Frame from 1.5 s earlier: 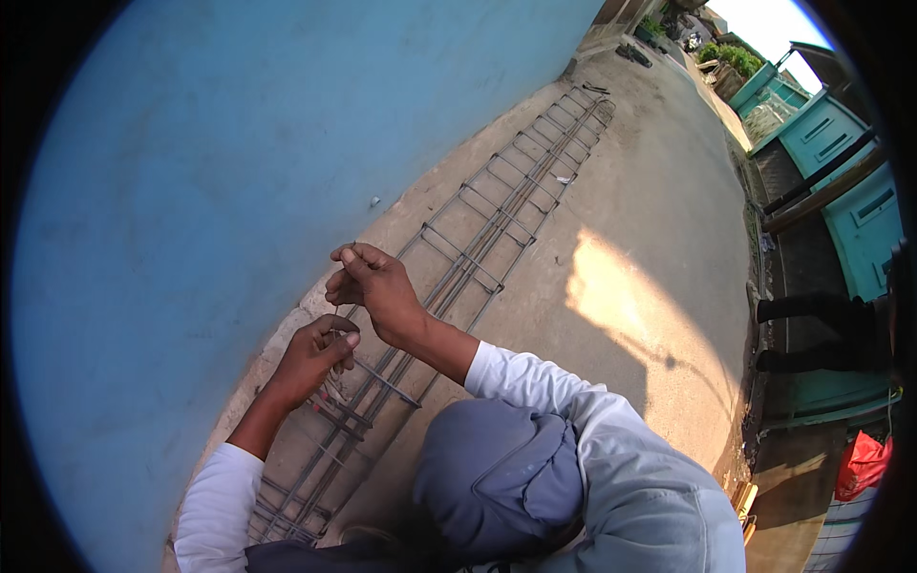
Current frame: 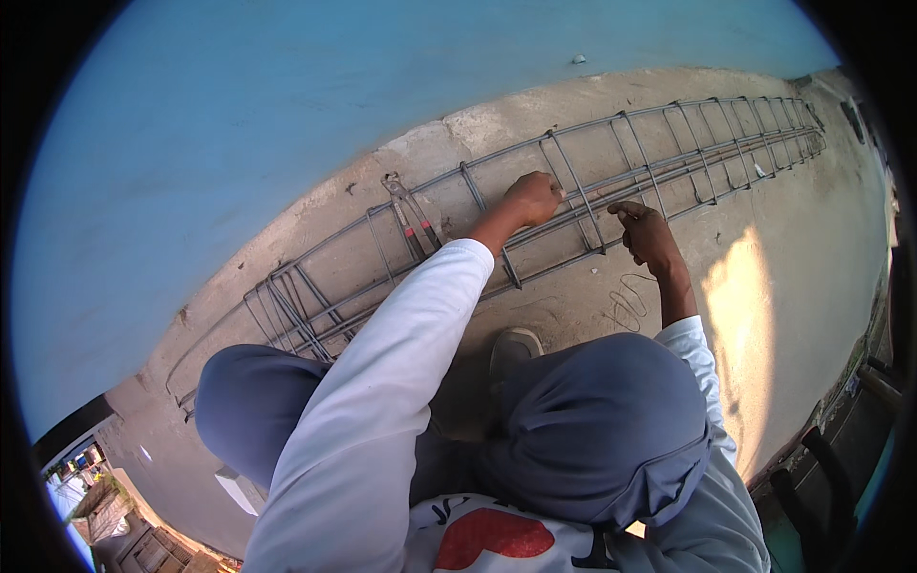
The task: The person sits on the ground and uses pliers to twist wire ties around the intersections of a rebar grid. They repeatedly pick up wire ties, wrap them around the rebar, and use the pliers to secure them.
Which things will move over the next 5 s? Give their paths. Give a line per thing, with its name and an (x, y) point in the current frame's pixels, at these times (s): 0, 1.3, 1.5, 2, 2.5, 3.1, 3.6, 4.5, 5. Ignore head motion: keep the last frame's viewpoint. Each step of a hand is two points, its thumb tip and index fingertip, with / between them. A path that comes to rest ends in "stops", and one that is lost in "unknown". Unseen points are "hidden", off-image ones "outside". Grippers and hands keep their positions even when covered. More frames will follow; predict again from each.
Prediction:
thin wire tie: (605, 209) (585, 207) (581, 210) (581, 211) (581, 200) stops
left hand: (563, 192)/(554, 193) (574, 187)/(574, 190) (577, 185)/(584, 184) (573, 183)/(584, 179) (580, 183)/(596, 180) (565, 207)/(581, 185) (569, 214)/(564, 206) (564, 199)/(556, 188) (572, 199)/(567, 185)
right hand: (621, 213)/(613, 210) (581, 210)/(576, 217) (581, 212)/(580, 220) (594, 215)/(588, 220) (585, 214)/(576, 210) (576, 200)/(581, 219) (576, 204)/(586, 209) (588, 210)/(589, 216) (588, 209)/(589, 214)

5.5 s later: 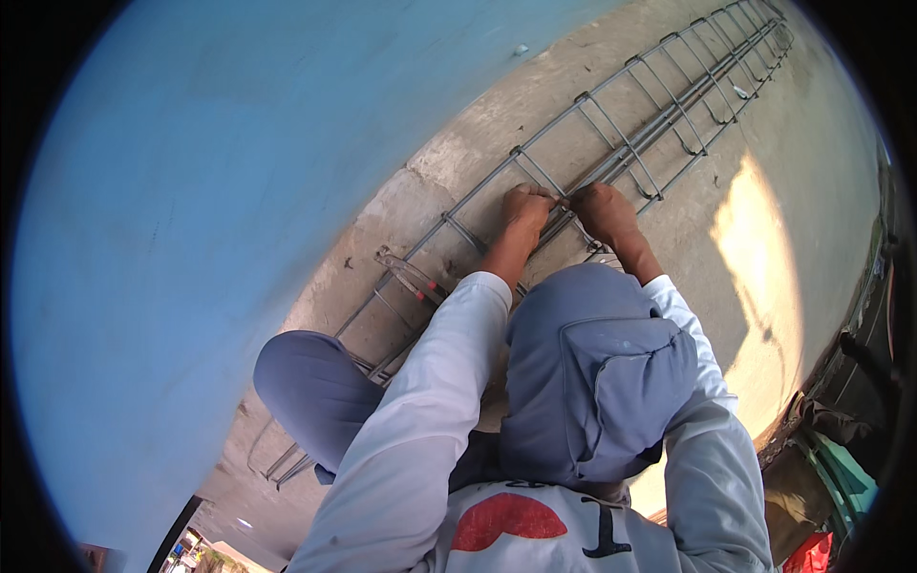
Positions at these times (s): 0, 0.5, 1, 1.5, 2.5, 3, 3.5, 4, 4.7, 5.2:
left hand: (553, 199)/(550, 194) (556, 209)/(553, 207) (551, 200)/(556, 201) (562, 218)/(554, 204) (594, 193)/(588, 196) (601, 193)/(600, 194) (574, 219)/(568, 221) (565, 224)/(561, 225) (551, 207)/(557, 222) (547, 187)/(542, 175)
right hand: (569, 204)/(582, 205) (565, 199)/(579, 205) (566, 199)/(582, 207) (559, 200)/(570, 202) (570, 166)/(567, 172) (608, 187)/(600, 192) (576, 208)/(577, 206) stops

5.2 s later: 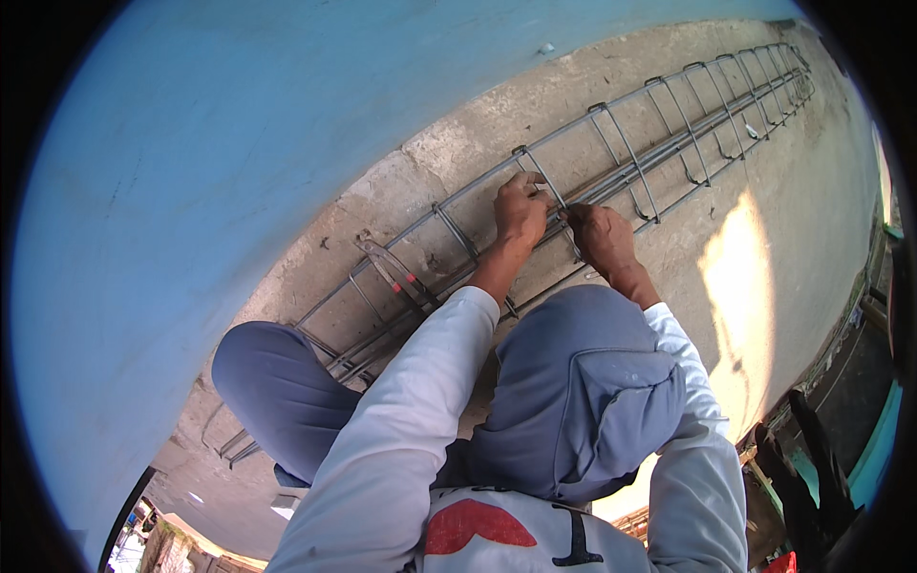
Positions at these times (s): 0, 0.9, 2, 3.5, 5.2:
pliers with red and black handles: (397, 275) (397, 275) (397, 275) (397, 275) (609, 195)
left hand: (547, 193)/(544, 180) (554, 214)/(554, 207) (565, 216)/(573, 209) (574, 208)/(567, 197) (553, 257)/(548, 227)
right hand: (571, 216)/(570, 214) (569, 220)/(567, 220) (594, 214)/(586, 218) (590, 235)/(595, 249) (658, 200)/(629, 175)

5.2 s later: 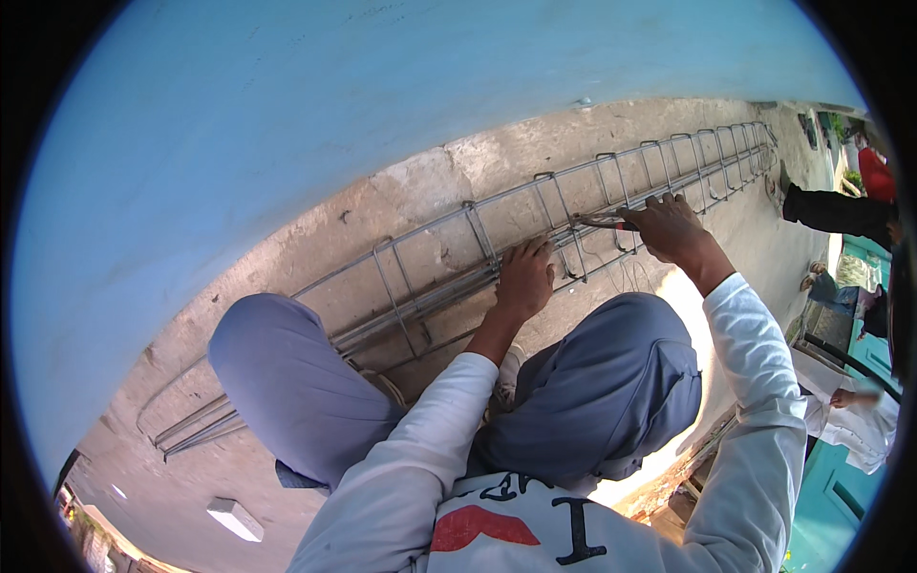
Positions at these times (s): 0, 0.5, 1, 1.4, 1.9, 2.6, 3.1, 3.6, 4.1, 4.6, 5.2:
pliers with red and black handles: (616, 222) (600, 229) (617, 248) (613, 253) (614, 257) (595, 254) (596, 247) (596, 240) (596, 234) (608, 252) (607, 229)
thin wire tie: (573, 221) (571, 230) (578, 235) (576, 236) (576, 234) (572, 228) hidden hidden hidden (582, 238) (580, 232)
bunch of thin wire ties: (552, 255) (555, 264) (557, 266) (556, 267) (559, 266) (565, 263) hidden hidden hidden (566, 281) (564, 275)
left hand: (550, 269)/(548, 243) (556, 272)/(553, 244) (556, 272)/(551, 243) (555, 268)/(550, 240) (554, 266)/(552, 239) (561, 265)/(556, 247) (587, 284)/(577, 276) (556, 273)/(550, 270) (563, 278)/(555, 274) stops
right hand: (647, 232)/(626, 211) (627, 237)/(628, 215) (647, 259)/(648, 248) (637, 266)/(638, 255) (625, 264)/(631, 282) (610, 290)/(611, 299) (549, 205)/(559, 206) (518, 184)/(529, 181) (610, 230)/(619, 226) (630, 267)/(640, 266) (646, 225)/(645, 210)

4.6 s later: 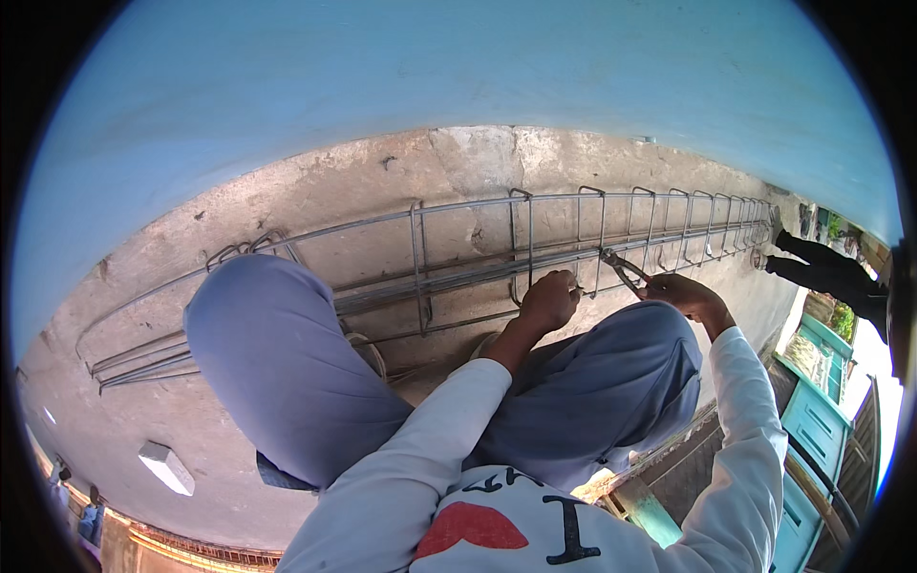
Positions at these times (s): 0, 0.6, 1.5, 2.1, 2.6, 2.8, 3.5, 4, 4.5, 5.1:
pliers with red and black handles: (629, 275) (637, 256) (626, 276) (626, 270) (635, 257) (633, 255) (629, 263) (637, 262) (631, 267) (620, 275)
bunch of thin wire ties: (577, 288) (576, 282) (575, 282) (567, 272) (571, 276) (568, 275) (567, 276) (568, 274) (564, 274) (539, 240)
left hand: (576, 291)/(569, 284) (578, 286)/(569, 280) (574, 279)/(567, 274) (571, 278)/(560, 270) (576, 289)/(564, 269) (575, 290)/(562, 265) (576, 285)/(563, 268) (577, 282)/(564, 266) (564, 255)/(565, 261) (539, 216)/(542, 216)
right hand: (639, 293)/(644, 293) (664, 261)/(667, 247) (642, 297)/(643, 302) (641, 292)/(650, 283) (651, 272)/(666, 251) (644, 261)/(664, 278) (646, 274)/(654, 261) (649, 260)/(657, 277) (643, 289)/(656, 272) (637, 294)/(641, 287)

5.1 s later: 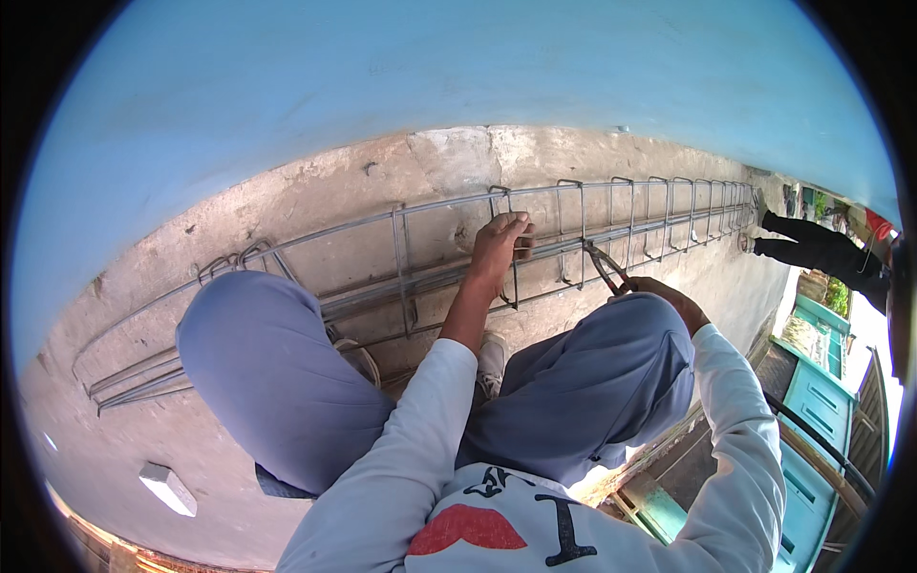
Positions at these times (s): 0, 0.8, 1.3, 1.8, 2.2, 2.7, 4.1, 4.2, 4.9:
pliers with red and black handles: (608, 269) (609, 275) (593, 291) (584, 294) (580, 284) (602, 283) (681, 277) stops
bunch of thin wire ties: (524, 238) (559, 260) (561, 252) (563, 245) (564, 239) (531, 292) (496, 231) (495, 233) (465, 255)
left hand: (523, 214)/(527, 215) (560, 257)/(550, 237) (565, 274)/(560, 275) (581, 280)/(572, 276) (567, 232)/(559, 240) (582, 316)/(575, 315) (498, 214)/(498, 214) (499, 215)/(500, 216) (494, 257)/(486, 252)
right hand: (625, 287)/(629, 280) (625, 316)/(613, 301) (586, 321)/(587, 301) (574, 324)/(579, 304) (572, 324)/(578, 304) (577, 323)/(585, 301) (623, 224)/(612, 208) (626, 217)/(617, 208) (500, 194)/(495, 200)

